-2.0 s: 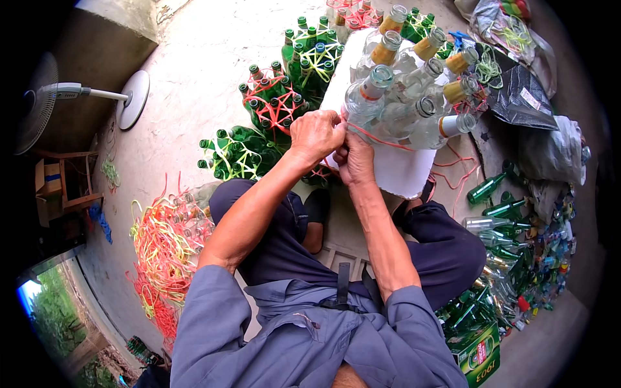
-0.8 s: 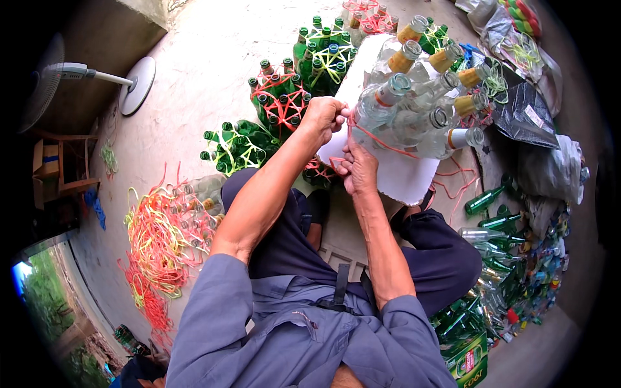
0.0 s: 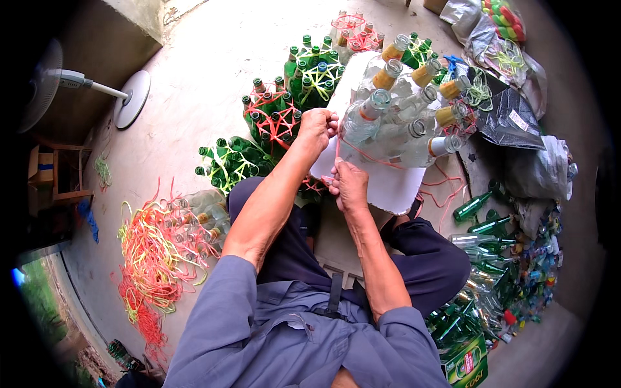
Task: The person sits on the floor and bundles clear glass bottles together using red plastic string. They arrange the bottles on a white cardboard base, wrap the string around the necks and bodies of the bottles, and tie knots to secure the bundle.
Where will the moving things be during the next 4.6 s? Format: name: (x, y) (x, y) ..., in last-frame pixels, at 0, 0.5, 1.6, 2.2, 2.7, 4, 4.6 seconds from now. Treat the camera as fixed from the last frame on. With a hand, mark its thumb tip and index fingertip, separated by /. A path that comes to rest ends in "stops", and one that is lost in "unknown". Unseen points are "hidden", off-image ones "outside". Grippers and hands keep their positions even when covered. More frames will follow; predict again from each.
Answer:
red plastic string: (339, 145) (339, 147) (371, 156) (368, 141) (370, 138) (369, 153) (358, 165)
left hand: (333, 111)/(334, 112) (331, 114)/(332, 115) (355, 131)/(352, 138) (327, 91)/(330, 104) (337, 95)/(359, 82) (375, 105)/(378, 90) (373, 100)/(357, 87)
right hand: (338, 158)/(335, 170) (336, 160)/(333, 173) (381, 187)/(379, 190) (379, 171)/(375, 179) (371, 163)/(366, 174) (369, 181)/(365, 199) (356, 204)/(351, 220)

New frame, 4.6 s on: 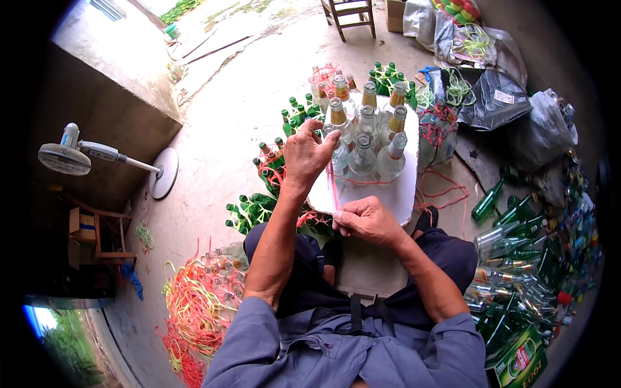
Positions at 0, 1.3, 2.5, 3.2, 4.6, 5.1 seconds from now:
red plastic string: (334, 186) (331, 170) (332, 173) (319, 204) (377, 161) (381, 163)
left hand: (335, 134)/(321, 129) (313, 115)/(306, 117) (321, 152)/(318, 151) (322, 227)/(316, 222) (312, 106)/(312, 109) (361, 75)/(355, 75)
right hand: (336, 215)/(337, 230) (327, 132)/(334, 134) (323, 133)/(331, 138) (328, 181)/(312, 166) (422, 149)/(403, 159) (420, 148)/(406, 155)

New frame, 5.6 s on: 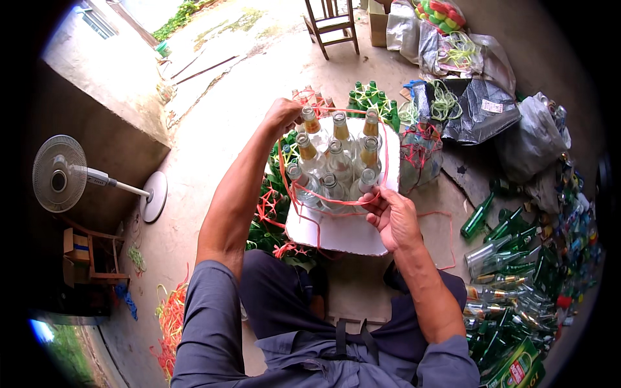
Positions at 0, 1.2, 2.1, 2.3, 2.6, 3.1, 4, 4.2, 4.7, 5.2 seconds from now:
red plastic string: (347, 202) (309, 211) (325, 184) (327, 184) (327, 183) (327, 181) (330, 184) (331, 184) (338, 183) (338, 181)
left hand: (307, 112)/(304, 119) (321, 241)/(331, 245) (304, 158)/(294, 144) (298, 149)/(292, 142) (298, 149)/(296, 142) (297, 149)/(297, 144) (311, 155)/(305, 162) (314, 156)/(311, 166) (321, 155)/(317, 166) (324, 155)/(319, 166)
right hand: (386, 185)/(372, 188) (317, 213)/(315, 225) (303, 223)/(312, 237) (301, 227)/(312, 239) (306, 234)/(314, 243) (309, 249)/(314, 254) (319, 242)/(324, 250) (313, 244)/(323, 252) (343, 213)/(350, 197) (329, 193)/(347, 186)

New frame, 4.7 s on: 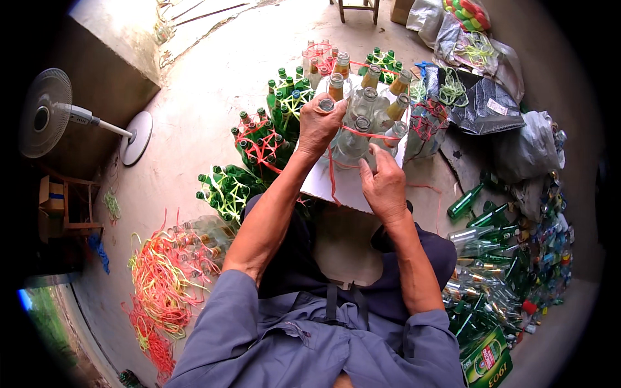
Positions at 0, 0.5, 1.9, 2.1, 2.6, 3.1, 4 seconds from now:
red plastic string: (355, 133) (355, 131) (362, 143) (368, 147) (366, 146) stops
left hand: (343, 103)/(336, 112) (345, 103)/(338, 112) (351, 106)/(338, 117) (355, 108)/(343, 117) (356, 109)/(342, 116) (354, 110)/(341, 118) (351, 110)/(339, 119)
right hand: (359, 163)/(367, 149) (344, 142)/(362, 138) (398, 88)/(405, 89) (378, 76)/(391, 71) (375, 81)/(389, 76) (376, 82)/(391, 77) (371, 79)/(385, 74)

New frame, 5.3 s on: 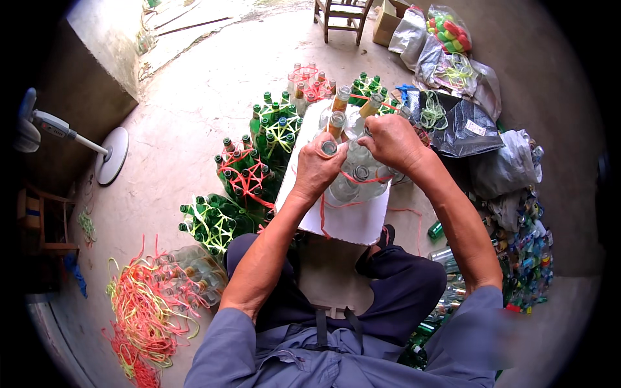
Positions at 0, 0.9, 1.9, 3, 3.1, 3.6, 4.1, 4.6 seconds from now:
red plastic string: (357, 181) (353, 181) (340, 164) (342, 175) (345, 173) (352, 172) (356, 175) (358, 177)
clear glass bottle: hidden hidden hidden (429, 299) (427, 290) (485, 196) (424, 167) (388, 151)
left hand: (345, 146)/(335, 154) (340, 147)/(331, 153) (320, 131)/(315, 143) (333, 141)/(325, 149) (335, 141)/(328, 149) (338, 139)/(331, 148) (343, 142)/(333, 151) (344, 142)/(334, 150)
right hand: (362, 143)/(376, 135) (362, 137)/(365, 116) (394, 281)/(392, 277) (424, 293)/(424, 291) (431, 285)/(432, 282) (517, 235)/(518, 213) (470, 173)/(464, 155) (415, 121)/(411, 124)

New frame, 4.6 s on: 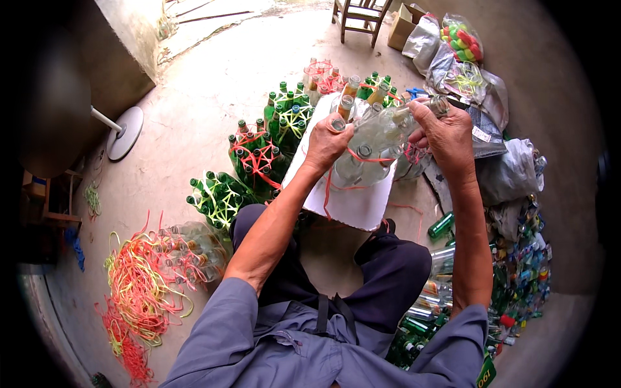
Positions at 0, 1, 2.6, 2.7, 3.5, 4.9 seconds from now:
red plastic string: (363, 160) (361, 161) (377, 160) (377, 160) (378, 162) (369, 163)
clear glass bottle: (390, 130) (379, 122) (389, 117) (390, 117) (392, 122) (369, 113)
right hand: (414, 103)/(412, 108) (399, 72)/(408, 78) (404, 58)/(412, 64) (405, 54)/(411, 59) (392, 69)/(394, 80) (380, 83)/(386, 94)

